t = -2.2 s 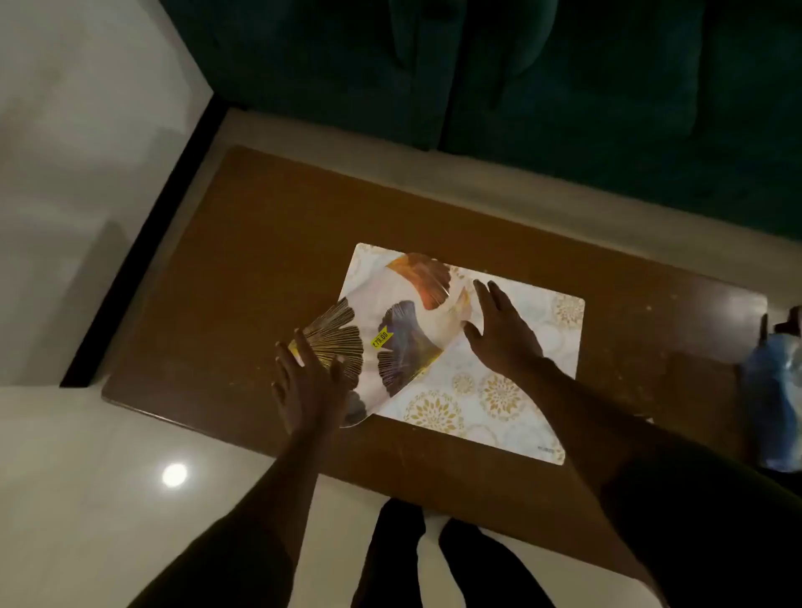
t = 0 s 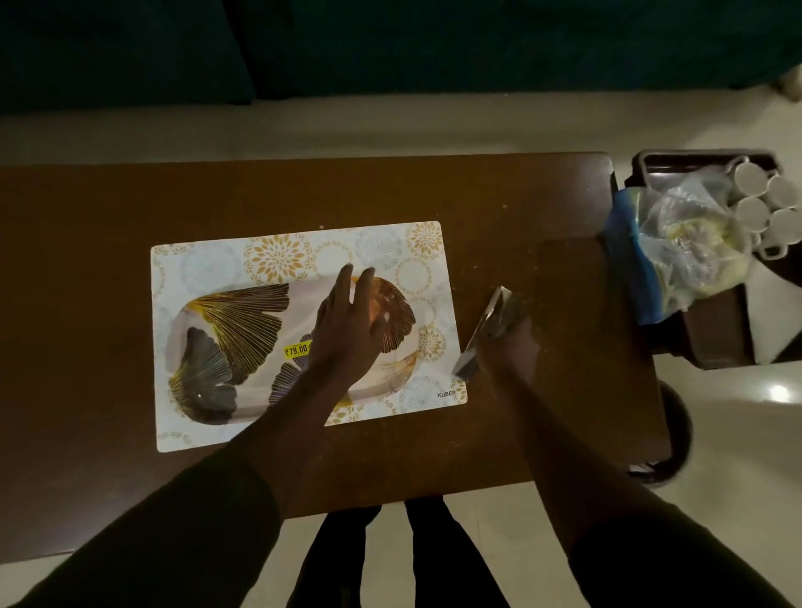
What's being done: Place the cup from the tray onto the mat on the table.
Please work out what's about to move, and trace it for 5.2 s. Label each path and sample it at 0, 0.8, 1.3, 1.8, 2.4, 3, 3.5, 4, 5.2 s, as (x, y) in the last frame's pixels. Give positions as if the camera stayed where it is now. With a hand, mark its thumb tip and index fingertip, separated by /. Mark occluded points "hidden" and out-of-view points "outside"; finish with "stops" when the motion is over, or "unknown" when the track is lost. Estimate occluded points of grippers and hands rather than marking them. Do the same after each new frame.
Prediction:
steel napkin holder: (486, 332) (473, 310) stops
white cup: (751, 214) (751, 214) (751, 214) (761, 215) (767, 221) (581, 206) (287, 322) (282, 325) (273, 310)
white cup: (784, 227) (784, 227) (784, 227) (795, 225) outside (640, 180) (350, 318) (340, 330) (310, 306)
left hand: (382, 314)/(367, 269) (409, 281)/(393, 238) (617, 238)/(612, 190) (762, 225)/(777, 174) (791, 230)/(793, 182) (610, 220)/(591, 172) (313, 326)/(270, 304) (275, 354)/(282, 294) (289, 335)/(246, 279)
right hand: (481, 328)/(517, 314) (489, 276)/(538, 253) (731, 234)/(755, 201) (777, 247)/outside (792, 238)/outside (619, 206)/(644, 168) (369, 338)/(338, 295) (328, 350)/(362, 296) (293, 337)/(323, 276)

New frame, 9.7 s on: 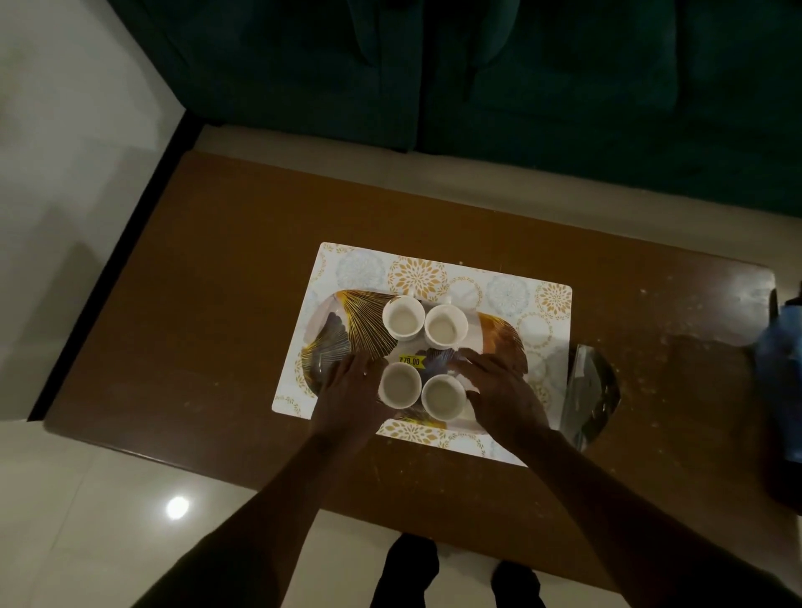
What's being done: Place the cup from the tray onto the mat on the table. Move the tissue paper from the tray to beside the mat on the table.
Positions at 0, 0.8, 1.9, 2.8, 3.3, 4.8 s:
white cup: (400, 385) (394, 359) (375, 360) stops
white cup: (444, 397) (437, 370) stops
left hand: (400, 410)/(384, 368) (394, 381)/(376, 381) (715, 340)/(684, 316) outside outside outside
right hand: (468, 395)/(454, 366) (433, 397)/(444, 403) outside outside outside outside

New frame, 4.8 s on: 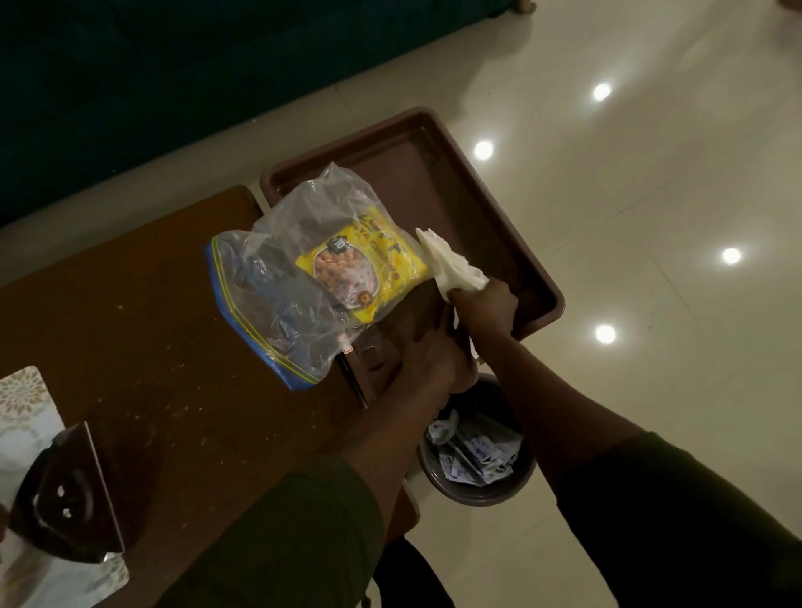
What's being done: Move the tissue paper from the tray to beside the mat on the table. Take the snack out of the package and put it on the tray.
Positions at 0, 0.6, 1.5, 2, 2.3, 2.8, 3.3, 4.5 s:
folded white tissue paper: (454, 270) (430, 254) (13, 468) (47, 484) (19, 491) (33, 481) stops
clear zip bag with blue seal: (313, 276) (313, 276) (313, 276) (313, 276) (313, 276) (313, 276) (303, 278) (264, 223)
yellow soya chunks packet: (362, 265) (362, 265) (362, 265) (362, 265) (362, 265) (362, 265) (343, 273) (286, 239)
left hand: (466, 356)/(449, 325) (383, 246)/(379, 249) outside outside/(8, 401) outside outside (195, 282)/(178, 276) (168, 201)/(160, 214)
right hand: (456, 292)/(472, 275) (430, 254)/(453, 226) outside (9, 558)/(30, 513) (9, 550)/(24, 520) (44, 471)/(53, 462) (309, 254)/(320, 230) (349, 217)/(346, 212)

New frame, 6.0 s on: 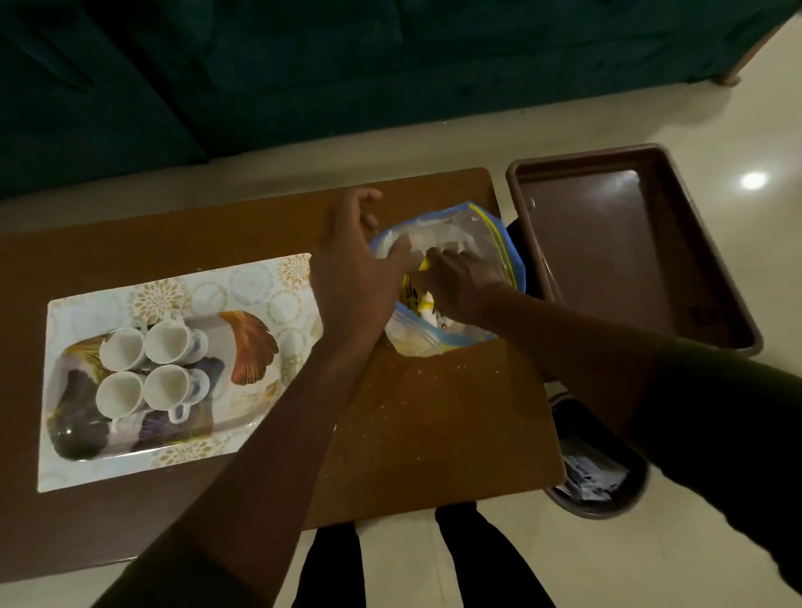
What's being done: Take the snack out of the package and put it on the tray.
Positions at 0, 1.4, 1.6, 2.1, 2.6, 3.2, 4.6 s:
clear zip bag with blue seal: (449, 278) (459, 248) (460, 245) (468, 258) (457, 250) (462, 278) (510, 241)
yellow soya chunks packet: (426, 295) (604, 271) stops
yellow soya chunks packet: hidden (448, 276) (449, 283) (442, 282) (427, 299) (452, 315) (662, 281)
left hand: (413, 235)/(379, 196) (447, 223)/(428, 200) (445, 211)/(425, 186) (427, 208)/(407, 177) (402, 225)/(386, 189) (420, 228)/(402, 191) (476, 212)/(468, 181)
right hand: (434, 285)/(423, 275) (591, 291)/(592, 284) (628, 297)/(636, 311) (439, 210)/(443, 225) (420, 285)/(408, 266) (447, 276)/(434, 262) (679, 308)/(700, 323)

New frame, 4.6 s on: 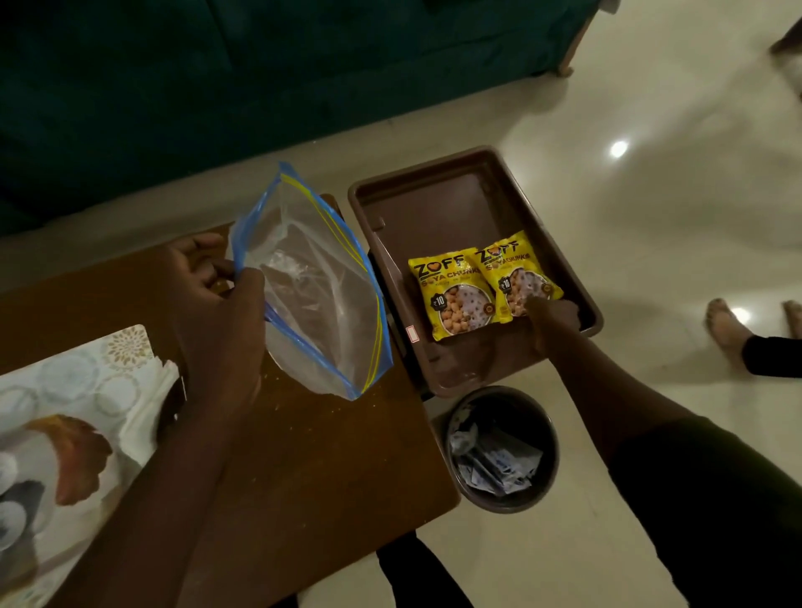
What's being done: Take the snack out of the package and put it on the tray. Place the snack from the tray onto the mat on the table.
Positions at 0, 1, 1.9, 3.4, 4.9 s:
clear zip bag with blue seal: (313, 288) (323, 345) (353, 372) (553, 425) (509, 407)
left hand: (253, 270)/(225, 241) (257, 265)/(241, 249) (297, 377)/(288, 353) (508, 421)/(516, 416) (464, 288)/(423, 272)
right hand: (531, 302)/(555, 311) (375, 332)/(360, 326) (418, 377)/(426, 321) (548, 444)/(566, 412) (496, 278)/(529, 245)

